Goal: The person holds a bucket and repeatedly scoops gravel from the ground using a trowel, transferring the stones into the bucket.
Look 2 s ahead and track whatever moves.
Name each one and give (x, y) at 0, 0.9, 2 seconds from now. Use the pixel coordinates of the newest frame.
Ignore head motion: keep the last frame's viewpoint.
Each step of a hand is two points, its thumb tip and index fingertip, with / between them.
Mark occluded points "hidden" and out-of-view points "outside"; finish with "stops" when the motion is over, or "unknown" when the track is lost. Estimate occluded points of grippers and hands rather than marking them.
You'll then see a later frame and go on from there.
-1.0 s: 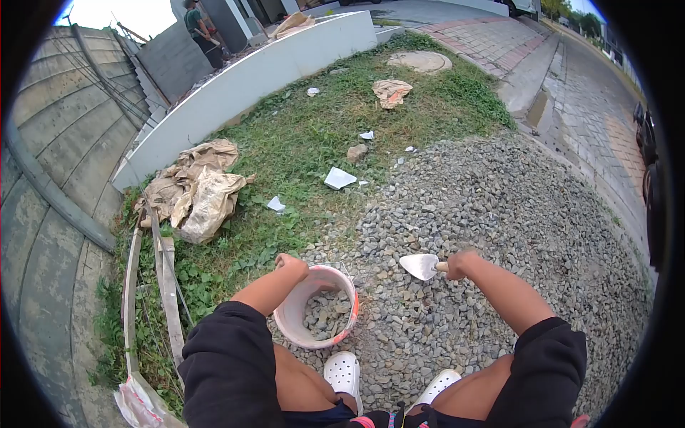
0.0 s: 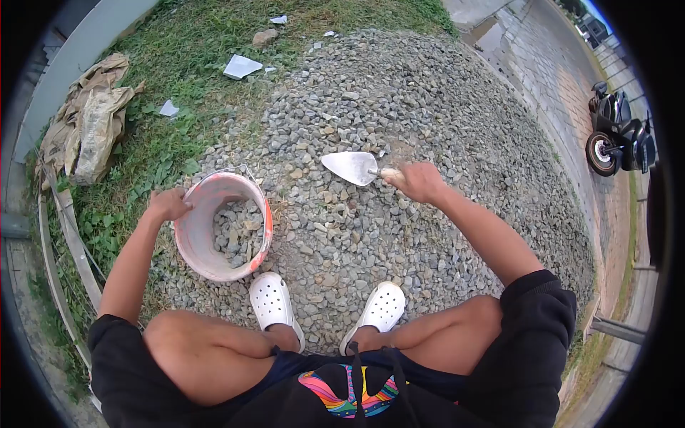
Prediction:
metal trowel with wooden handle: (360, 169) (373, 154) (357, 147)
right hand: (388, 179)/(406, 174) (404, 174)/(406, 162) (384, 159)/(392, 148)

